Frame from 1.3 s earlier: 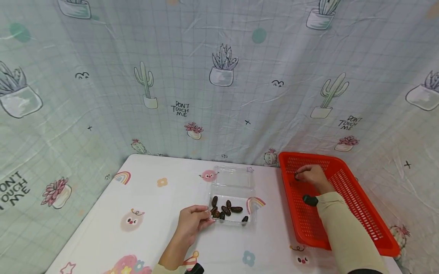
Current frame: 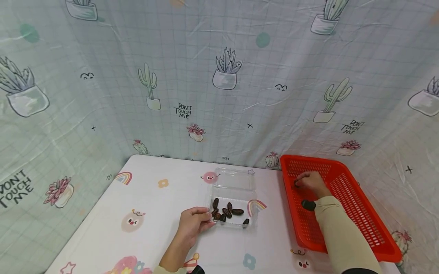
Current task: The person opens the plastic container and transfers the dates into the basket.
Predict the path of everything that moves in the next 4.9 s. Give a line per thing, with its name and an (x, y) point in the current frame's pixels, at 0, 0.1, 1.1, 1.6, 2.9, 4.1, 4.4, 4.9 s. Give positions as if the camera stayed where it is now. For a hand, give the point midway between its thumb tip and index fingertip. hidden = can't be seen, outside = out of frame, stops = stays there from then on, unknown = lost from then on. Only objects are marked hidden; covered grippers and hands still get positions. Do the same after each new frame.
right hand: (297, 182) (297, 182) (297, 186) (298, 179) (260, 171) (222, 211) (222, 216) (223, 220)

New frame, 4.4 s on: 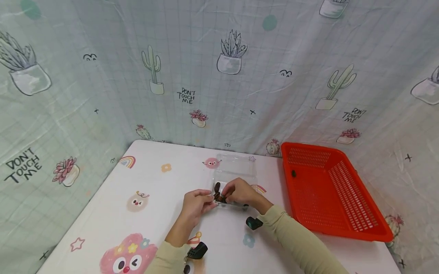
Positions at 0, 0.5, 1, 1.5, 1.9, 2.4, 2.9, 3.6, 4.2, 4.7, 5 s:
dark brown date: (223, 200) (223, 201) (224, 201) (225, 202) (226, 196) (232, 184) (243, 175) (257, 166) (270, 160) (282, 156) (289, 155)
right hand: (223, 200) (225, 204) (226, 204) (225, 204) (226, 197) (232, 185) (242, 176) (256, 166) (269, 160) (281, 156) (288, 156)

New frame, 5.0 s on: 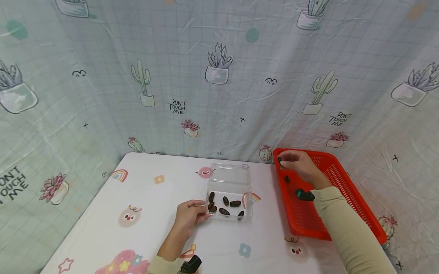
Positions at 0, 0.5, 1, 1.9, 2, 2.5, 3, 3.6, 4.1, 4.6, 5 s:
dark brown date: (280, 160) (289, 161) (294, 163) (302, 167) (302, 167) (302, 170) (301, 173) (300, 177) (299, 179) (298, 181) (299, 183)
right hand: (279, 161) (288, 161) (293, 162) (301, 167) (300, 167) (300, 172) (301, 175) (299, 178) (299, 179) (298, 179) (295, 172)

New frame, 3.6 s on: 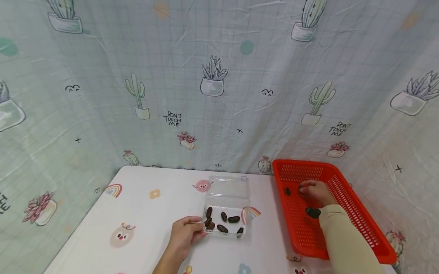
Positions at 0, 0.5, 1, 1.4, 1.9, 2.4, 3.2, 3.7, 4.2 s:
right hand: (300, 189) (299, 190) (298, 191) (295, 183) (272, 176) (246, 191) (209, 233) (210, 232) (209, 222)

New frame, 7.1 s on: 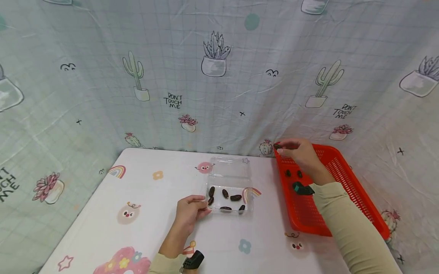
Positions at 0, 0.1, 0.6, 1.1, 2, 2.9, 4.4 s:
dark brown date: (278, 145) (282, 146) (295, 145) (306, 146) (314, 152) (315, 162) (310, 174)
right hand: (277, 148) (281, 148) (296, 147) (305, 147) (313, 153) (315, 164) (313, 178)

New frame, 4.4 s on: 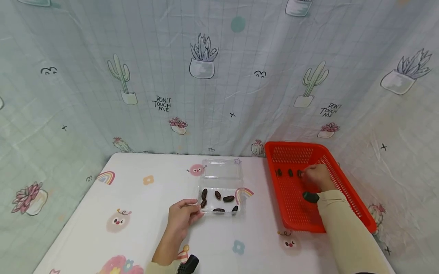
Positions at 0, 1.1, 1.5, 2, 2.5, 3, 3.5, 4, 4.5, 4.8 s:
dark brown date: (219, 211) (219, 211) (219, 211) (219, 211) (212, 210) (208, 208) (205, 204) (214, 186) (228, 174) (238, 168)
right hand: (303, 176) (248, 168) (222, 190) (218, 208) (215, 209) (206, 210) (207, 203) (217, 187) (231, 175) (240, 169)

